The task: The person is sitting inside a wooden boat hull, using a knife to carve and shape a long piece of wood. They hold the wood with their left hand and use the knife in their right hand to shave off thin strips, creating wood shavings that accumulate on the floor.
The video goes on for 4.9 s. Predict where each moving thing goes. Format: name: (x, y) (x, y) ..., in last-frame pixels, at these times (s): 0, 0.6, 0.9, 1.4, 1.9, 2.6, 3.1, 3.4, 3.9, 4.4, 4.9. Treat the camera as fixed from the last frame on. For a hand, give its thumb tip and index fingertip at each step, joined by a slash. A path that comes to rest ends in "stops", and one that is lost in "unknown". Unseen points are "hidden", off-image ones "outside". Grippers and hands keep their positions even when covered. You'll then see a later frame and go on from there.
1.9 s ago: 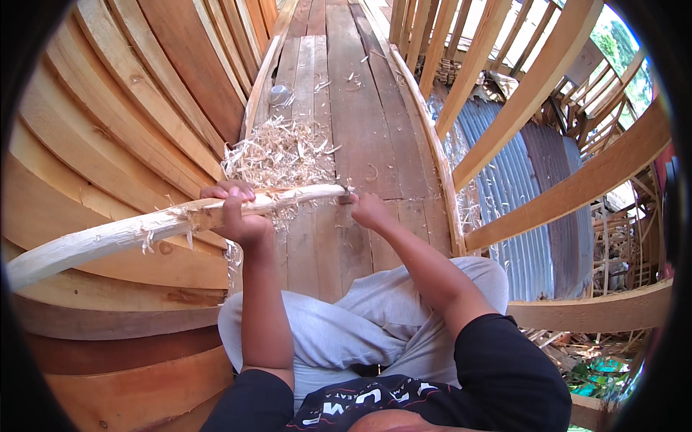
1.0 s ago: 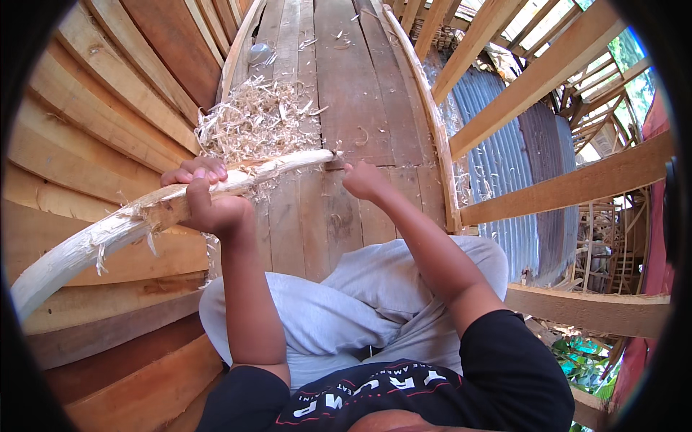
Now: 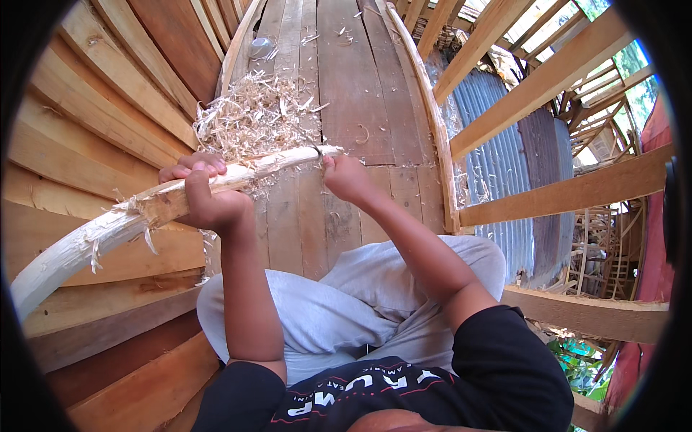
long pale wooden stick: (173, 200) (170, 203) (170, 205) (168, 207) (173, 203) (176, 200) (176, 202) (170, 205) (160, 216) (134, 211) (120, 230)
metal carving knife: (319, 153) (303, 149) (293, 147) (295, 149) (321, 152) (339, 159) (339, 156) (343, 158) (382, 141) (349, 196) (352, 199)
left hand: (199, 167)/(184, 175) (197, 172)/(181, 176) (197, 172)/(181, 177) (198, 171)/(183, 177) (198, 172)/(183, 177) (198, 175)/(184, 179) (197, 173)/(183, 177) (195, 177)/(180, 180) (184, 185)/(170, 187) (176, 186)/(159, 187) (152, 215)/(138, 207)
right hand: (325, 161)/(330, 176) (317, 161)/(323, 177) (316, 161)/(322, 177) (327, 159)/(331, 174) (329, 160)/(335, 176) (340, 158)/(346, 175) (347, 160)/(355, 168) (350, 182)/(352, 174) (378, 153)/(382, 162) (351, 197)/(355, 200) (347, 202)/(355, 204)

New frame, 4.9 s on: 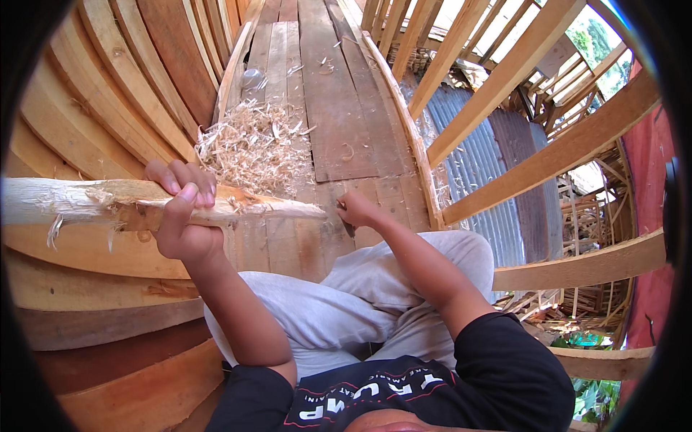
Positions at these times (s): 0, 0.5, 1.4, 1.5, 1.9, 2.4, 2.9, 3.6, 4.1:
long pale wooden stick: (154, 204) (154, 204) (198, 167) (205, 161) (216, 184) (223, 187) (231, 193) (235, 192) (224, 198)
metal carving knife: (343, 210) (327, 175) (338, 170) (347, 169) (326, 174) (300, 160) (313, 167) (322, 166) (308, 170)
left hand: (187, 191)/(171, 187) (188, 196)/(172, 190) (243, 165)/(224, 142) (244, 159)/(233, 143) (241, 182)/(241, 170) (248, 206)/(245, 190) (258, 208)/(251, 192) (264, 206)/(257, 191) (261, 214)/(255, 197)
right hand: (339, 212)/(347, 214) (331, 184)/(332, 182) (333, 174)/(336, 173) (336, 176)/(340, 175) (333, 170)/(334, 190) (323, 163)/(325, 181) (323, 163)/(325, 182) (336, 160)/(338, 178) (322, 167)/(327, 184)

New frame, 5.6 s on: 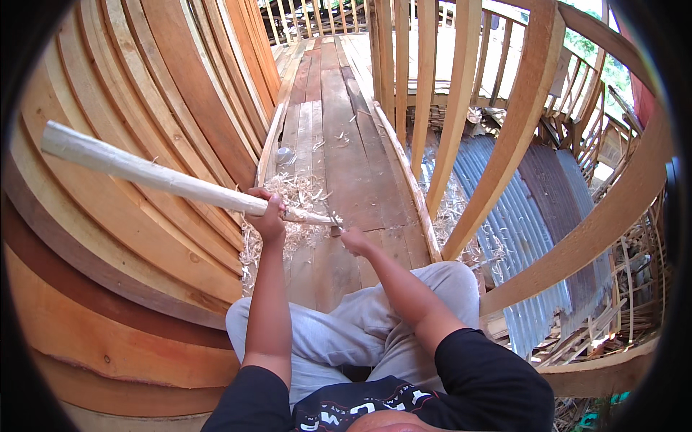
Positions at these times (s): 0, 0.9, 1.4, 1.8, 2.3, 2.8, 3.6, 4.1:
long pale wooden stick: (222, 198) (217, 217) (217, 227) (221, 219) (224, 218) (226, 220) stops
metal carving knife: (336, 225) (329, 221) (313, 222) (318, 225) (325, 226) (322, 231) (323, 228) (315, 234)
left hand: (275, 195)/(266, 195) (271, 209)/(263, 207) (246, 219)/(239, 216) (242, 211)/(235, 208) (243, 212)/(236, 207) (249, 214)/(240, 209) (251, 216)/(241, 212) (251, 217)/(240, 215)
right hand: (340, 230)/(343, 243) (340, 227)/(341, 241) (325, 227)/(332, 240) (327, 229)/(331, 241) (332, 234)/(338, 248) (334, 225)/(342, 244) stops

